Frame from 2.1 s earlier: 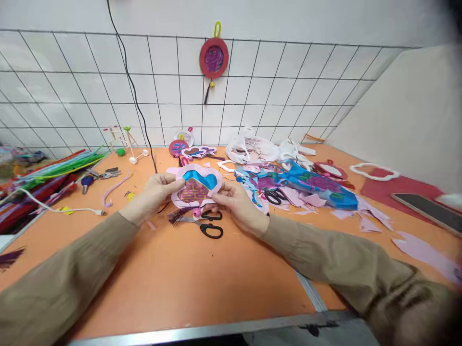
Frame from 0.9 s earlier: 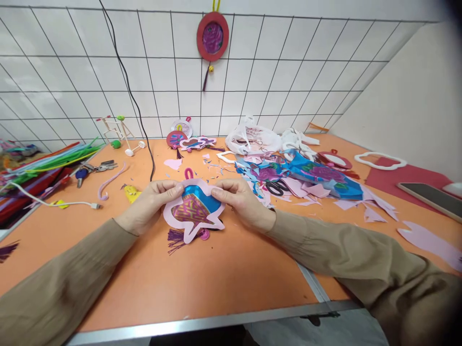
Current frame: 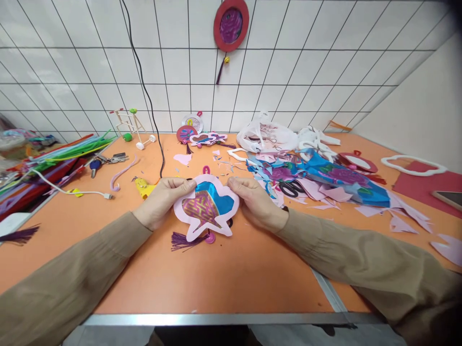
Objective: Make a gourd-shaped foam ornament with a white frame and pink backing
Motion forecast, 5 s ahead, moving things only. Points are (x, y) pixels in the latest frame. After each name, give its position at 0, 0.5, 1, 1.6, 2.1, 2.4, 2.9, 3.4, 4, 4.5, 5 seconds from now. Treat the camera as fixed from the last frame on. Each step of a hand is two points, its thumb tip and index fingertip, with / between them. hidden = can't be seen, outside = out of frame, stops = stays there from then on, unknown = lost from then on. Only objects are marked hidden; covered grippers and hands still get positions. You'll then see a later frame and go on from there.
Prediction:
pink-framed fabric ornament with tassel: (206, 204) (203, 206) (204, 203) (204, 204) (203, 196) (204, 187) (208, 186) (209, 187) (208, 177) (203, 193) (204, 204)
left hand: (202, 183)/(198, 197) (203, 183)/(188, 201) (200, 180)/(185, 199) (198, 180)/(187, 200) (193, 175)/(188, 192) (190, 175)/(190, 190) (187, 173)/(192, 189) (201, 189)/(200, 193) (201, 189)/(201, 191) (195, 182)/(191, 192) (201, 188)/(197, 193)
right hand: (227, 178)/(231, 199) (219, 190)/(228, 198) (219, 180)/(227, 192) (203, 176)/(215, 185) (208, 177)/(220, 187) (213, 173)/(222, 180) (217, 170)/(218, 171) (216, 173)/(216, 178) (221, 168)/(220, 174) (212, 183)/(216, 188) (207, 191)/(211, 195)

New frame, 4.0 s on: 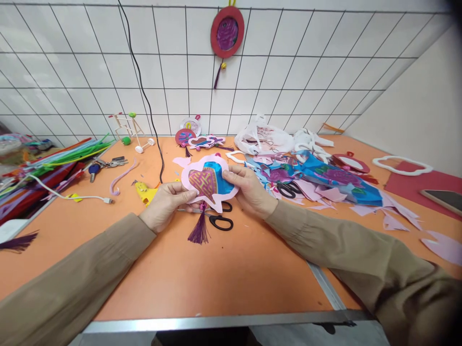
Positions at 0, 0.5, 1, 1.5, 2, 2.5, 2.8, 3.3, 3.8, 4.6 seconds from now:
pink-framed fabric ornament with tassel: (209, 181) (204, 196) (206, 207) (210, 213) (205, 202) (206, 191) (206, 192) (203, 184) (201, 188) (200, 200)
left hand: (202, 192)/(202, 194) (196, 186)/(192, 196) (202, 191)/(198, 197) (206, 197)/(201, 202) (198, 186)/(193, 199) (196, 184)/(197, 192) (195, 185)/(194, 192) (191, 181)/(191, 189) (193, 187)/(193, 189) (192, 193)/(187, 193)
right hand: (221, 172)/(220, 177) (213, 186)/(216, 191) (209, 194)/(212, 198) (209, 193)/(215, 199) (213, 184)/(222, 194) (217, 180)/(224, 188) (217, 179)/(223, 187) (224, 173)/(226, 184) (223, 178)/(225, 190) (220, 184)/(216, 191)

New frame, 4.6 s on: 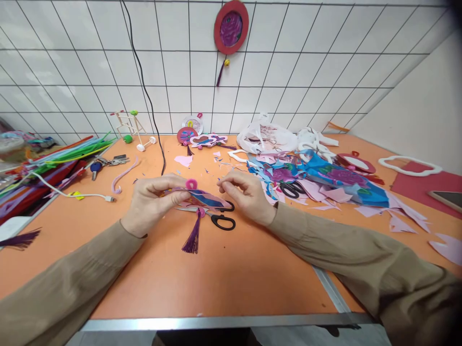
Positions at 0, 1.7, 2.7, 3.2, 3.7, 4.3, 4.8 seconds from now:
pink-framed fabric ornament with tassel: (202, 199) (189, 221) (195, 138) (190, 138) (185, 140) (196, 140) (200, 150)
yellow hot glue gun: (147, 192) (147, 192) (250, 128) (258, 128) (254, 125) (258, 126) (261, 140)
left hand: (194, 192)/(189, 192) (181, 200)/(181, 204) (193, 128)/(194, 131) (185, 128)/(189, 128) (180, 127)/(186, 137) (195, 128)/(196, 123) (200, 140)/(200, 137)

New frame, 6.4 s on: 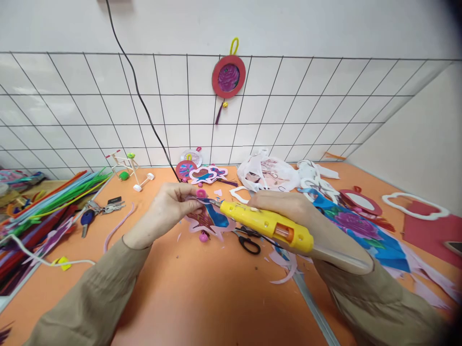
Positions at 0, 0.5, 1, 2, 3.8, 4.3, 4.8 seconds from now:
pink-framed fabric ornament with tassel: (209, 214) (208, 213) (210, 214) (210, 218) (207, 216) (175, 196) (201, 216)
yellow hot glue gun: (267, 226) (263, 224) (262, 226) (264, 235) (275, 229) (212, 229) (200, 246)
left hand: (207, 204)/(208, 201) (208, 201)/(210, 202) (204, 203)/(211, 204) (211, 208)/(214, 213) (210, 207)/(208, 211) (176, 186)/(175, 190) (205, 200)/(201, 206)
right hand: (251, 221)/(261, 225) (251, 220)/(266, 229) (257, 221)/(272, 230) (255, 230)/(271, 232) (261, 218)/(277, 230) (227, 226)/(208, 202) unknown

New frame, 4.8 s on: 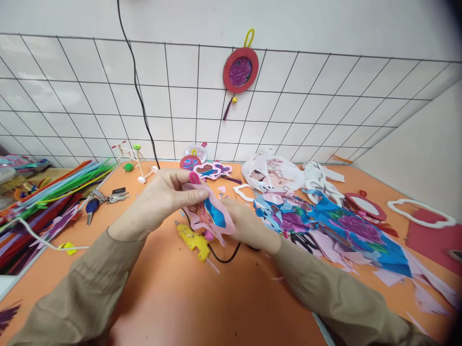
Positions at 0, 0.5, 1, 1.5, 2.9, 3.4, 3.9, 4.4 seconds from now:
pink-framed fabric ornament with tassel: (209, 209) (221, 219) (221, 230) (219, 228) (230, 205) (234, 191) (235, 192) (224, 187)
left hand: (213, 193)/(209, 199) (238, 210)/(226, 200) (230, 208)/(212, 222) (226, 200)/(207, 217) (222, 185)/(214, 200) (218, 184)/(219, 197) (223, 194)/(226, 194) (206, 173)/(207, 177)

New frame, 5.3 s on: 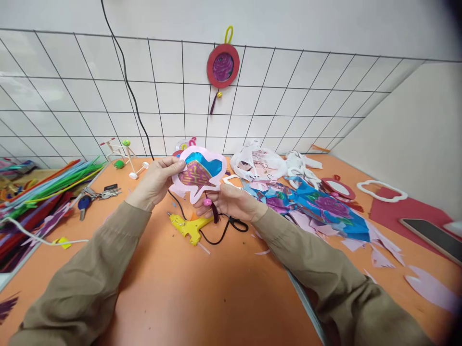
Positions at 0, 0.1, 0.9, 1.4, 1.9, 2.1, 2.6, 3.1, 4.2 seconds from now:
pink-framed fabric ornament with tassel: (198, 171) (195, 170) (204, 184) (206, 156) (204, 163) stops
left hand: (189, 163)/(185, 169) (187, 161)/(181, 167) (196, 173)/(193, 176) (162, 150)/(164, 152) (166, 148)/(165, 164) (179, 155)/(175, 167) (213, 185)/(206, 174) (223, 197)/(220, 180) (212, 181)/(215, 177)
right hand: (220, 187)/(201, 196) (217, 191)/(199, 199) (213, 179)/(214, 179) (212, 151)/(214, 155) unknown

